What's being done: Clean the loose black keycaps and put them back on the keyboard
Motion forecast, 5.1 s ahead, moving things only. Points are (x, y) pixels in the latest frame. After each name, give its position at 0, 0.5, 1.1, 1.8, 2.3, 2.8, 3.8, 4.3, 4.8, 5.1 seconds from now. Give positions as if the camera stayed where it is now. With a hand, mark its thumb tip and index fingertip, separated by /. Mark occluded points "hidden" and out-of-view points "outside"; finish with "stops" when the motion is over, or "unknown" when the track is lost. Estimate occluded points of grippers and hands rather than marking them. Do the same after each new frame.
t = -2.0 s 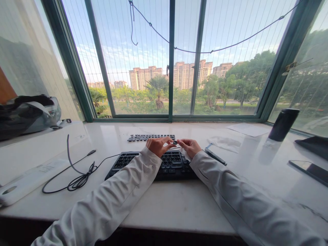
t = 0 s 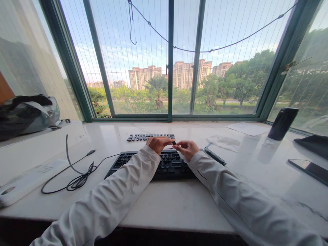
black keycap: (174, 143) (173, 142) (173, 149) (169, 159) (169, 161) stops
white cleaning wipe: (183, 156) (184, 155) (184, 157) (183, 165) (183, 166) stops
left hand: (172, 144)/(176, 140) (173, 145)/(171, 142) (173, 153)/(175, 144) (169, 157)/(168, 157) (171, 159)/(169, 159) (171, 160)/(169, 159) (172, 160)/(170, 159) (171, 160)/(169, 158) (171, 162)/(167, 159) (170, 162)/(162, 154)
right hand: (174, 146)/(174, 147) (175, 144)/(175, 146) (173, 149)/(175, 150) (171, 161)/(172, 158) (171, 163)/(172, 160) stops

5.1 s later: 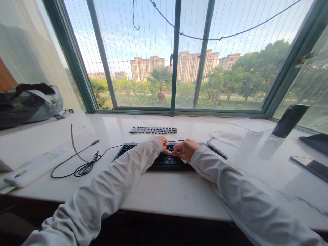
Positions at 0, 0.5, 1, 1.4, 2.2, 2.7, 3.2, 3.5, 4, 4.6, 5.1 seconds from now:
white cleaning wipe: (184, 161) hidden hidden hidden (186, 136) (183, 135) (176, 140) (178, 141) (179, 140) (182, 133) (181, 143)
left hand: (171, 155)/(164, 147) (172, 157)/(167, 146) (167, 142)/(160, 136) (163, 136)/(161, 133) (169, 131)/(169, 131) (173, 134)/(171, 134) (175, 136)/(175, 134) (176, 136)/(176, 133) (178, 137)/(176, 134) (176, 138)/(176, 134) (176, 141)/(177, 136)
right hand: (172, 155)/(174, 155) (173, 155)/(174, 155) (170, 152)/(171, 151) (177, 140)/(179, 141) (188, 137)/(184, 131) (185, 133)/(183, 132) (176, 136)/(173, 133) (178, 135)/(175, 137) (178, 134)/(177, 135) (185, 127)/(180, 130) (175, 140)/(171, 140)

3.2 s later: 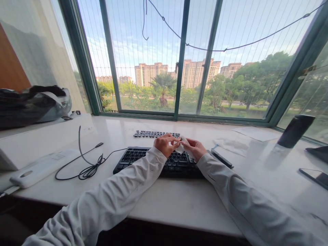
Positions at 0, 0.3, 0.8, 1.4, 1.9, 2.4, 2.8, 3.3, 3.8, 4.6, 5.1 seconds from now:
white cleaning wipe: (181, 146) (183, 147) (185, 146) (187, 139) (186, 149) (187, 152) (189, 150) (187, 146) (188, 144) (187, 150) (187, 147)
left hand: (181, 141)/(180, 140) (182, 142)/(182, 139) (183, 143)/(181, 140) (182, 144)/(182, 140) (181, 147)/(182, 142) (183, 148)/(182, 141) (182, 144)/(181, 138) stops
right hand: (182, 142)/(178, 139) (184, 141)/(180, 143) (184, 140)/(182, 141) (191, 133)/(185, 136) (181, 146)/(177, 146) (182, 144)/(178, 147) (184, 140)/(181, 143) (184, 141)/(181, 146) (186, 137)/(183, 142) (182, 142)/(181, 147) (184, 142)/(182, 141)

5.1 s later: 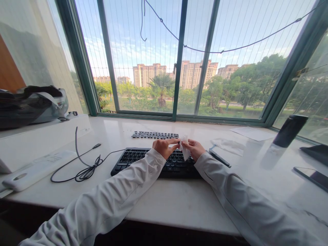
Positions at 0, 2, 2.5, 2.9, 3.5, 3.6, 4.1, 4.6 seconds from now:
black keycap: (179, 143) (179, 140) (176, 146) (172, 155) (170, 160) stops
white cleaning wipe: (185, 148) (187, 145) (185, 147) (182, 150) (178, 155) stops
left hand: (179, 145)/(180, 139) (179, 143)/(179, 137) (176, 149)/(175, 145) (171, 156)/(171, 153) (171, 161)/(170, 157) stops
right hand: (182, 142)/(180, 141) (182, 142)/(181, 139) (177, 151)/(178, 146) unknown

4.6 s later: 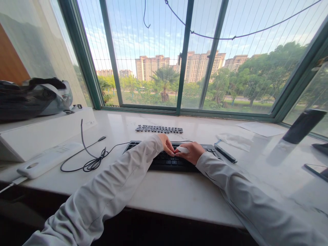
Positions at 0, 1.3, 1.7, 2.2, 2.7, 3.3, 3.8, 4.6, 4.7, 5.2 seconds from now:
black keycap: hidden hidden hidden hidden hidden hidden (175, 130) (184, 135) stops
white cleaning wipe: (183, 150) (181, 153) (189, 144) (189, 143) (189, 142) (190, 141) (195, 133) (189, 135) (186, 137) (183, 141)
left hand: (175, 156)/(174, 151) (168, 139)/(164, 137) (165, 135)/(163, 133) (171, 134)/(171, 133) (170, 133)/(169, 133) (172, 134)/(172, 133) (177, 130)/(175, 130) (184, 135)/(184, 133) (184, 137)/(184, 134) (185, 139)/(184, 136)
right hand: (176, 154)/(176, 152) (177, 153)/(177, 152) (188, 145)/(185, 141) (189, 145)/(188, 144) (186, 141)/(187, 140) (188, 140)/(189, 142) (196, 136)/(194, 131) (192, 132)/(188, 131) (191, 132)/(186, 132) (186, 136)/(182, 134)

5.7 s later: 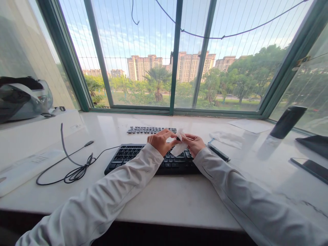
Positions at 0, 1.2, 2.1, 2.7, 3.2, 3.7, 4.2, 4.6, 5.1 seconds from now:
white cleaning wipe: (180, 145) (179, 141) (179, 144) (178, 146) (177, 138) (176, 144) (179, 143) (179, 143) (178, 147)
left hand: (180, 141)/(176, 137) (178, 141)/(179, 137) (178, 142)/(177, 137) (178, 141)/(176, 136) (173, 137)/(176, 131) (176, 140)/(178, 134) (178, 138)/(175, 137) (178, 140)/(178, 137) (178, 145)/(177, 141)

